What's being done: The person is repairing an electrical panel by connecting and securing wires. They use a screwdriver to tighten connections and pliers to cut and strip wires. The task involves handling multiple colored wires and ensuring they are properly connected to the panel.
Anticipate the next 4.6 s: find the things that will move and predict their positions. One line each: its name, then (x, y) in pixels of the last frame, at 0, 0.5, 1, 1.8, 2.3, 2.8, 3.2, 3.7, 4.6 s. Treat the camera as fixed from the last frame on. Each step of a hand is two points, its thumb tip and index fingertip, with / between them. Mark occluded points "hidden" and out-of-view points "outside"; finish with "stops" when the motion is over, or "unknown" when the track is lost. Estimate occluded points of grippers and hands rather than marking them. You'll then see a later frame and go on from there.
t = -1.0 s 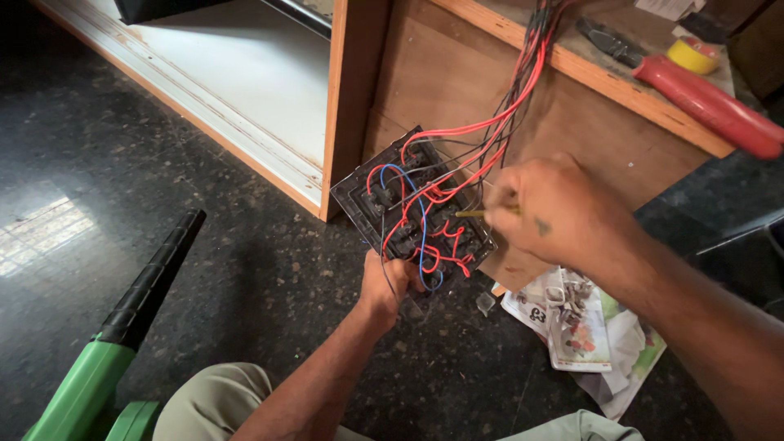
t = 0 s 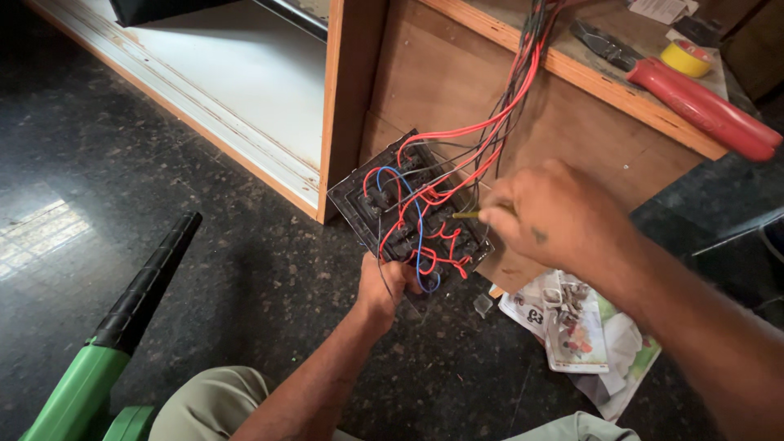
black switch panel with wires: (408, 218) (405, 221) (406, 219) (402, 217) (406, 216) (410, 218) (431, 217) (414, 212) (416, 219)
yellow screwdriver: (481, 214) (478, 217) (484, 222) (451, 230) (454, 243) (482, 269) (474, 253) (472, 262) (498, 261)
left hand: (408, 276)/(418, 264) (411, 279)/(417, 262) (411, 278)/(419, 265) (408, 276)/(415, 266) (402, 272)/(408, 258) (394, 268)/(402, 268) (361, 230)/(343, 198) (453, 260)/(444, 250) (441, 270)/(451, 257)
right hand: (487, 218)/(495, 208) (483, 217)/(492, 210) (496, 224)/(503, 220) (435, 236)/(452, 236) (435, 244)/(458, 259) (454, 265)/(470, 280) (461, 259)/(463, 281) (458, 273)/(443, 269) (468, 260)/(472, 264)

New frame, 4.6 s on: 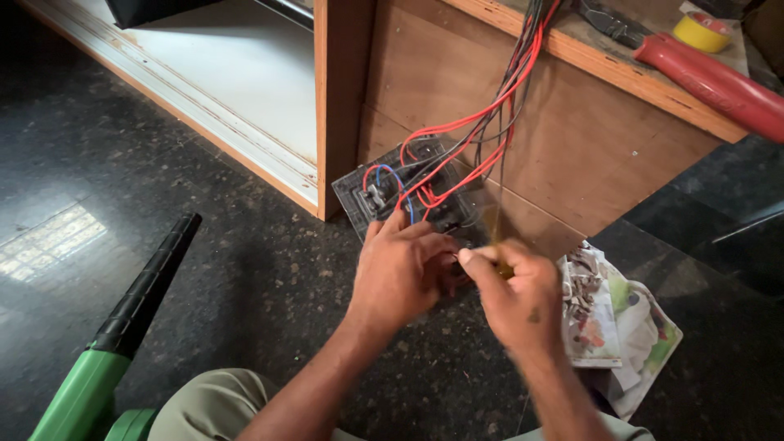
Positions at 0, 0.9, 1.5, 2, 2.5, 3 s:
black switch panel with wires: (414, 213) (420, 211) (426, 211) (417, 196) (430, 205) (446, 226)
yellow screwdriver: (500, 255) (500, 286) (429, 361) (415, 354) stops
red-handled pliers: (688, 69) (688, 69) (688, 69) (688, 69) (694, 64) (615, 311)
left hand: (442, 265)/(451, 251) (437, 271)/(455, 258) (452, 263)/(456, 252) (449, 257)/(458, 244) (428, 276)/(467, 259) (462, 275)/(476, 271)
right hand: (470, 254)/(475, 258) (469, 269)/(460, 281) (418, 372)/(423, 360) (499, 295)/(505, 294) (638, 133)/(678, 49) (595, 320)/(589, 322)

